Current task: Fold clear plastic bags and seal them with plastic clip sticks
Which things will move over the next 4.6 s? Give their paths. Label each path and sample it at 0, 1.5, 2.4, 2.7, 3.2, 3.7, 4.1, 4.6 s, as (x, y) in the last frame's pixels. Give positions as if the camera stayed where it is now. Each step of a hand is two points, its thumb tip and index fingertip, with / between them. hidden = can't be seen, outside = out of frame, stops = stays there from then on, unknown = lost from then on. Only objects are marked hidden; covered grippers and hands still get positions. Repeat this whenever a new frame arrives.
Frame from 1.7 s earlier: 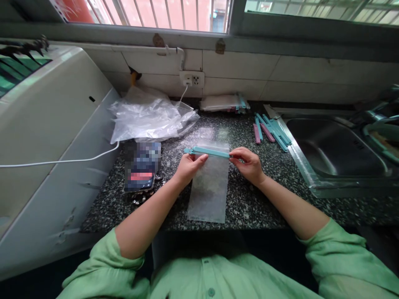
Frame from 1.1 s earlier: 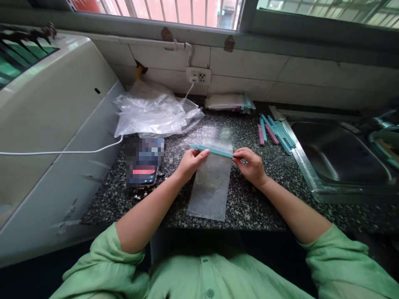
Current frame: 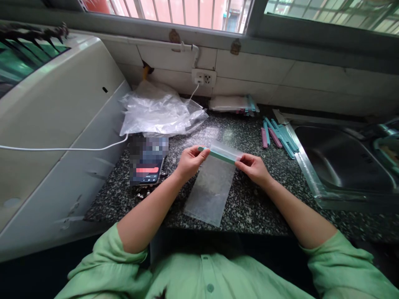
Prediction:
small folded clear plastic bag: (211, 186) (215, 190) (213, 179) (211, 184) (228, 137) (235, 108) (237, 102) (233, 103)
teal clip stick: (219, 156) (218, 159) (213, 149) (216, 153) (244, 118) (255, 106) stops
left hand: (214, 149)/(203, 160) (223, 162)/(219, 160) (215, 152)/(211, 153) (216, 158)/(214, 158) (221, 139)/(221, 139) (220, 115)/(217, 111) (221, 110)/(217, 100) (215, 120)/(214, 113)
right hand: (234, 163)/(237, 165) (236, 163)/(236, 162) (235, 159)/(235, 149) (234, 160)/(231, 156) (252, 132)/(252, 131) (254, 117)/(255, 118) (252, 109)/(253, 111) (232, 113)/(232, 116)

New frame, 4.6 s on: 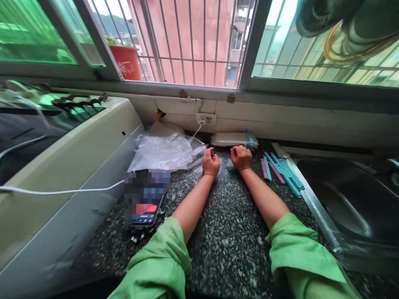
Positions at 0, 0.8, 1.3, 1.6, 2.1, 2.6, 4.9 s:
clear plastic bag with white label: (163, 151) (174, 155) (219, 183) (229, 188) (232, 188) (250, 200) outside
left hand: (215, 155)/(215, 149) (198, 188)/(202, 180) (209, 195)/(208, 189) (214, 200)/(213, 193) (199, 186)/(199, 186) (183, 184)/(184, 183) outside
right hand: (231, 149)/(231, 150) (204, 168)/(204, 171) (258, 195)/(254, 194) (274, 194)/(269, 195) (283, 193)/(278, 196) (314, 190)/(311, 190) (259, 209)/(247, 222)

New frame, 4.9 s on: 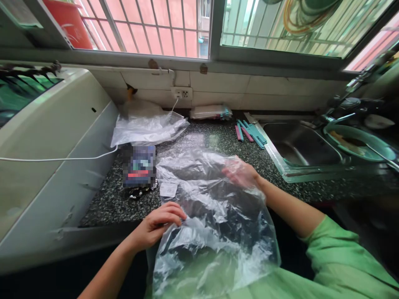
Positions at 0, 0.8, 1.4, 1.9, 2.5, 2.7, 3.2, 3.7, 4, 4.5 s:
clear plastic bag with white label: (212, 220) (210, 201) (215, 185) (207, 142) (204, 182) (204, 182) (202, 184) (206, 183) (213, 186) (219, 188)
left hand: (174, 226)/(182, 229) (172, 189)/(177, 182) (169, 165)/(172, 165) (144, 147)/(150, 145) (219, 231)/(220, 228) (226, 231)/(226, 227) (187, 214)/(193, 210) (194, 213)/(200, 209) (204, 216)/(208, 206) (189, 194)/(199, 187)
right hand: (232, 155)/(224, 166) (242, 172)/(242, 166) (253, 155)/(254, 154) (263, 121)/(264, 112) (241, 151)/(236, 147) (237, 152)/(232, 149) (225, 159)/(222, 161) (234, 176)/(228, 172) (235, 176)/(231, 179) (242, 180)/(237, 179)

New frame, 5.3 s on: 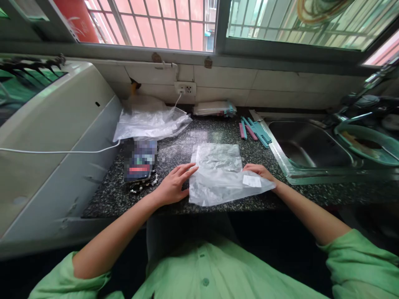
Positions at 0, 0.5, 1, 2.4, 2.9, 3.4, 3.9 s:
clear plastic bag with white label: (221, 176) (220, 161) (217, 160) (212, 159) (213, 163) (212, 157) (209, 156)
left hand: (187, 185)/(198, 167) (197, 170)/(198, 175) (196, 169)/(193, 173) (206, 169)/(206, 172) (192, 173)/(197, 167) (192, 160)/(193, 164) (196, 156)/(190, 142)
right hand: (243, 176)/(241, 179) (242, 172)/(247, 180) (240, 172)/(245, 178) (240, 166)/(235, 158) (238, 168)/(232, 167) (232, 158)/(235, 164) (228, 156)/(234, 161)

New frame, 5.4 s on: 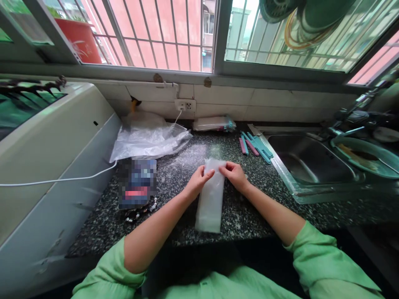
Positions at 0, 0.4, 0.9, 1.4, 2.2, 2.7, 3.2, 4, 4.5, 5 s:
clear plastic bag with white label: (211, 197) (207, 208) (210, 206) (210, 188) (205, 188) (204, 190) (205, 193) (203, 194) (202, 196) (201, 200)
pink clip stick: (252, 147) (252, 147) (252, 147) (252, 147) (250, 146) (253, 147) (254, 143) (213, 163) (209, 168) (209, 170)
left hand: (215, 171)/(213, 171) (212, 169)/(211, 173) (212, 168)/(211, 175) (202, 163)/(204, 167) (206, 165)/(205, 167) (207, 166)/(206, 169) stops
right hand: (217, 167)/(220, 172) (215, 171)/(217, 175) (216, 170)/(220, 174) (209, 188)/(210, 188) (245, 152)/(244, 153) (253, 152)/(258, 153) (257, 149)/(259, 151) (222, 171)/(224, 172) (221, 172)/(224, 179) (221, 170)/(224, 179)

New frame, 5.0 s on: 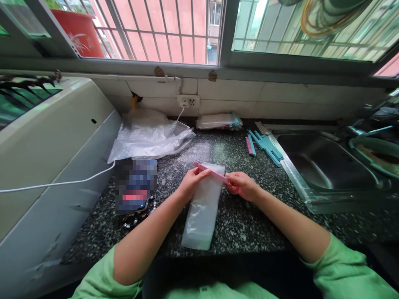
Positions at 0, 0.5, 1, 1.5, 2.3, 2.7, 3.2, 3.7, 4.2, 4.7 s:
left hand: (212, 171)/(211, 172) (215, 177)/(215, 174) (209, 175)/(209, 171) (197, 157)/(211, 167) (204, 164)/(203, 174) (203, 165)/(202, 175) (203, 164)/(203, 174) (202, 163)/(203, 174) stops
right hand: (225, 174)/(228, 183) (225, 177)/(226, 177) (225, 177)/(223, 175) (225, 177)/(222, 174) (226, 176)/(221, 173) (226, 175)/(222, 173) (226, 175)/(221, 173) (227, 175)/(221, 172) (227, 175)/(222, 171) (229, 173)/(224, 169)

